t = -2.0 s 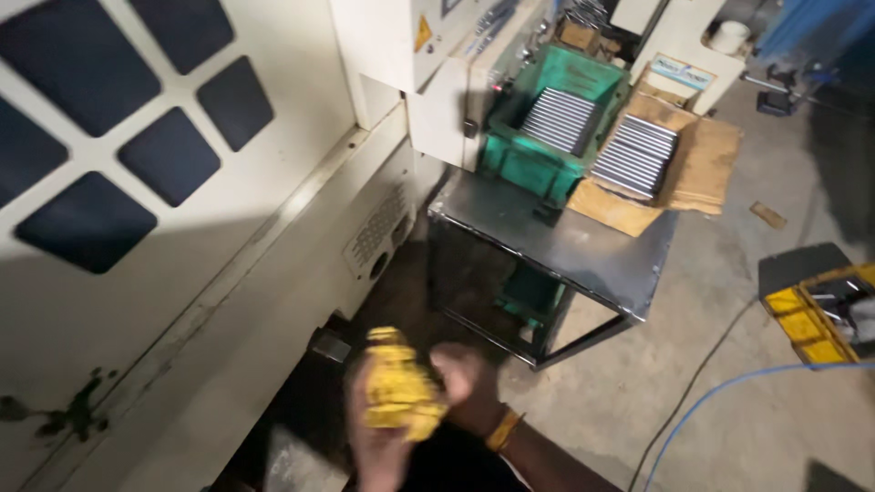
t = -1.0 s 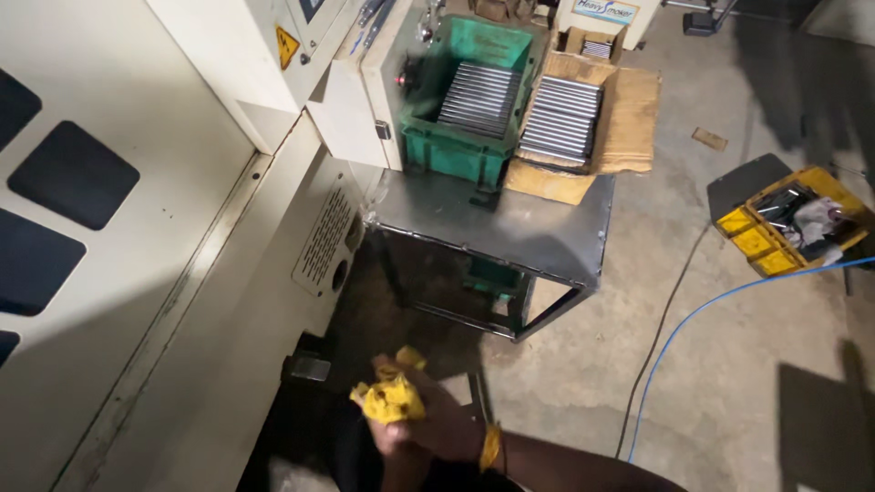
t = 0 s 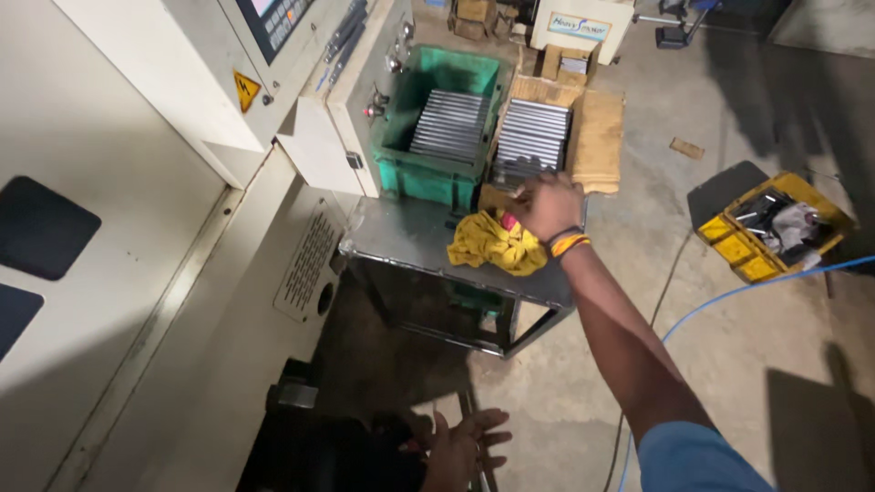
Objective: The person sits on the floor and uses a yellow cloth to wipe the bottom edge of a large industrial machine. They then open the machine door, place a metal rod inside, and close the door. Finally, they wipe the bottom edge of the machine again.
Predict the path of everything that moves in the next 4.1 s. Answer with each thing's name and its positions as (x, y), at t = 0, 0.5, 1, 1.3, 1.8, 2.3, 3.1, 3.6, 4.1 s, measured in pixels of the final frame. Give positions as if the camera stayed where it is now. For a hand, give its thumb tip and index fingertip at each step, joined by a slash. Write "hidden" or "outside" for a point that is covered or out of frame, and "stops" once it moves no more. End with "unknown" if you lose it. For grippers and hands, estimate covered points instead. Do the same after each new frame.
left hand: (437, 410)/(497, 414) (433, 399)/(477, 386) (440, 379)/(469, 368) (443, 376)/(464, 365) (438, 374)/(451, 361) (388, 402)/(387, 383) outside outside outside
right hand: (510, 207)/(523, 200) (508, 153)/(533, 118) (523, 154)/(535, 128) (535, 144)/(538, 121) (532, 142)/(537, 137) (438, 253)/(438, 237) outside outside outside

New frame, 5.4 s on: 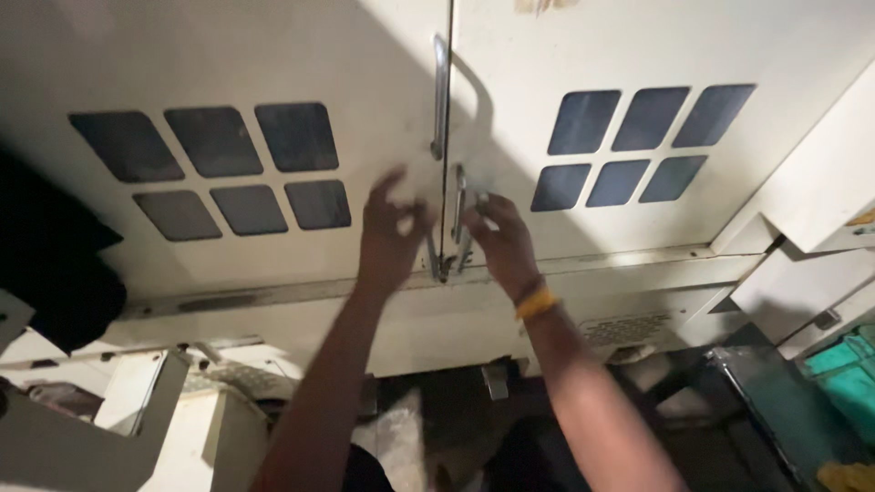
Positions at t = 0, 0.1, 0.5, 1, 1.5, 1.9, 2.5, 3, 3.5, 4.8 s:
shiny metal rod: (468, 239) (454, 225) (454, 241) (455, 243) (459, 234) (459, 235) (461, 240) (462, 236) (462, 233) (460, 248)
shiny metal rod: (431, 246) (441, 200) (458, 202) (459, 195) (459, 191) (462, 184) (462, 190) (460, 184) (455, 191) (456, 193)
cream sliding machine door with long handle: (260, 157) (260, 157) (253, 142) (251, 139) (253, 137) (254, 136) (251, 140) (251, 135) (251, 134) (248, 141)
left hand: (429, 220)/(401, 186) (445, 172)/(431, 141) (481, 171)/(471, 172) (487, 171)/(470, 171) (488, 171)/(471, 171) (490, 170)/(471, 166) (489, 169)/(472, 168) (483, 164)/(469, 164) (481, 165)/(468, 167) (482, 175)/(466, 177)
right hand: (467, 217)/(467, 212) (461, 191)/(450, 191) (472, 197)/(455, 183) (476, 196)/(459, 178) (482, 188)/(459, 186) (485, 190)/(462, 179) (485, 189)/(459, 182) (476, 194)/(459, 184) (482, 190)/(465, 198) (479, 198)/(460, 204)

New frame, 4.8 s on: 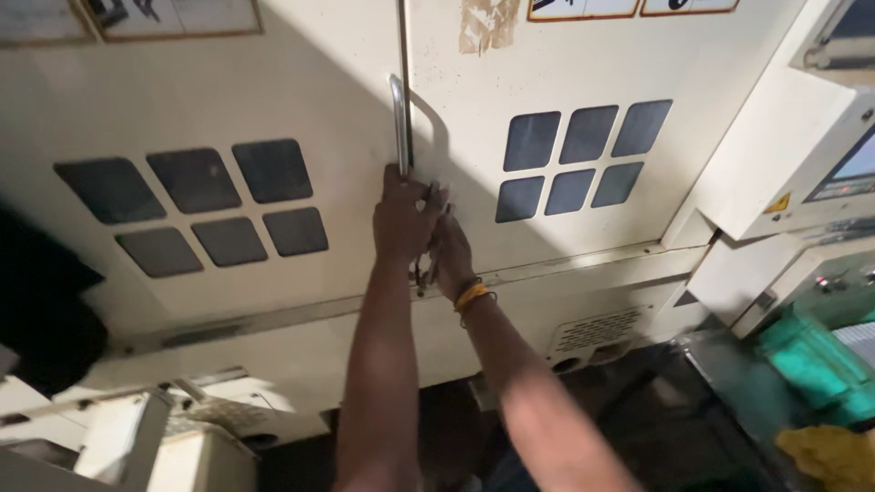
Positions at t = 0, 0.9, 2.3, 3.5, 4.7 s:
shiny metal rod: (433, 262) (437, 260) (454, 272) (470, 414) (466, 434)
shiny metal rod: (425, 212) (425, 211) hidden (436, 430) (437, 443)
cream sliding machine door with long handle: (226, 178) (234, 179) (283, 280) stops
left hand: (447, 193)/(433, 196) (440, 199)/(427, 201) (432, 246)/(426, 250) (426, 400)/(426, 407) (426, 414)/(433, 426)
right hand: (448, 215)/(430, 222) (446, 212)/(432, 219) (471, 266)/(454, 265) (488, 393)/(479, 393) (474, 410)/(474, 417)

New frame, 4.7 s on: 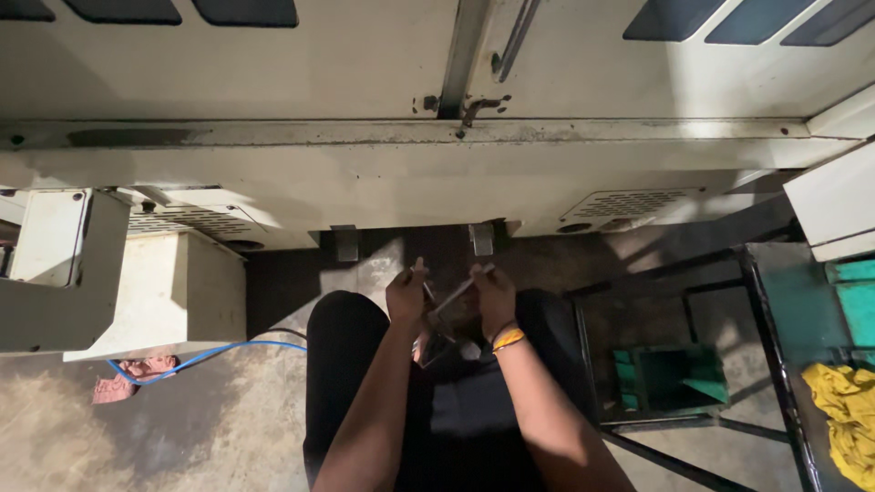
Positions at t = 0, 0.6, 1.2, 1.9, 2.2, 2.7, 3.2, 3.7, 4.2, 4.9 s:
shiny metal rod: (428, 291) (434, 306) (435, 309) (430, 303) stops
right hand: (475, 269)/(473, 274) (473, 268)/(473, 283) (480, 266)/(474, 271) (458, 277)/(455, 283) (463, 273)/(455, 282) (466, 271)/(457, 278) (459, 272)/(453, 275) (463, 275)/(459, 272) (469, 269)/(460, 273) (461, 274)/(457, 275)

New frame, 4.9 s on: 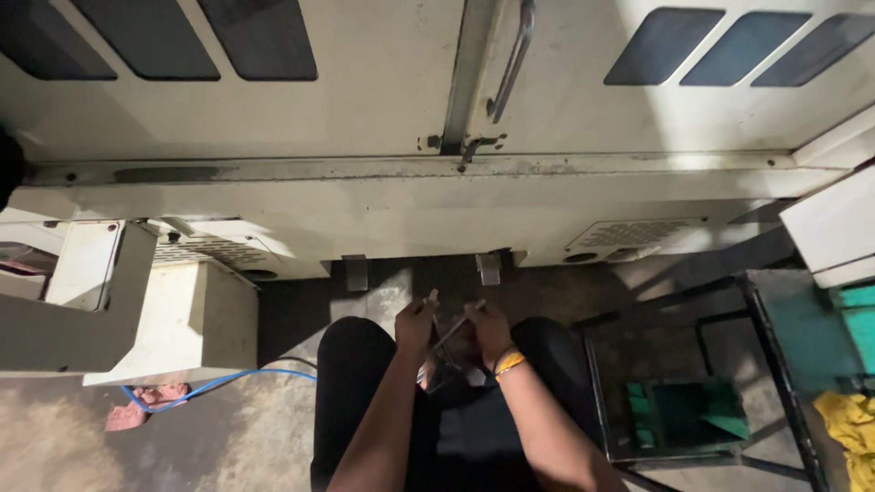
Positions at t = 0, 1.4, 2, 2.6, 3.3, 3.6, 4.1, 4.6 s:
left hand: (436, 296)/(433, 309) (438, 291)/(435, 299) (438, 290)/(439, 303) (436, 288)/(437, 296) (439, 287)/(432, 301) (441, 285)/(437, 289) (437, 287)/(441, 300) (434, 288)/(437, 303)

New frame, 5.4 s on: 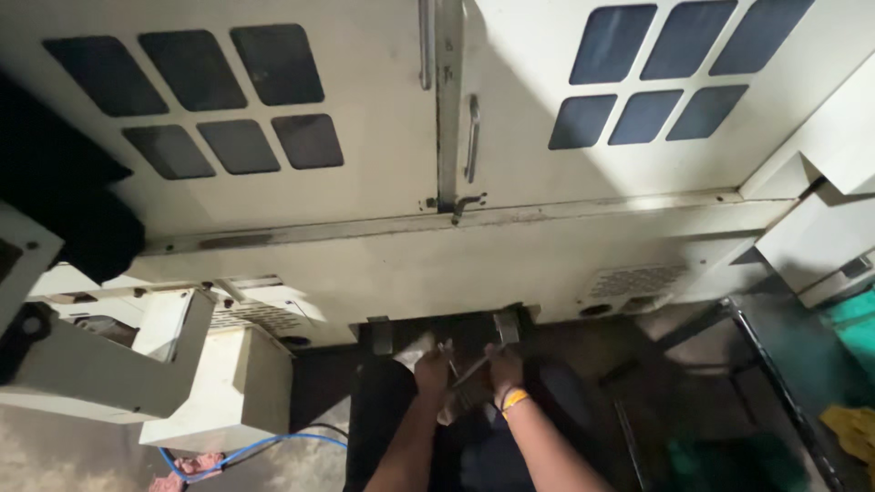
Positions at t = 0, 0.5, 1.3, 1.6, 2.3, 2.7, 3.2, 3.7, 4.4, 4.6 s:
shiny metal rod: (453, 369) (447, 377) (458, 388) (460, 385) stops
left hand: (453, 335)/(445, 342) (446, 347)/(449, 357) (449, 348)/(448, 357) (453, 344)/(453, 358) (458, 344)/(458, 359) (457, 346)/(456, 359) stops
right hand: (483, 336)/(481, 344) (466, 344)/(462, 352) (478, 344)/(475, 347) (484, 342)/(482, 348) (483, 343)/(483, 354) (487, 341)/(485, 348) (485, 339)/(477, 346) (479, 346)/(479, 353) (485, 342)/(487, 354) (486, 342)/(484, 351)

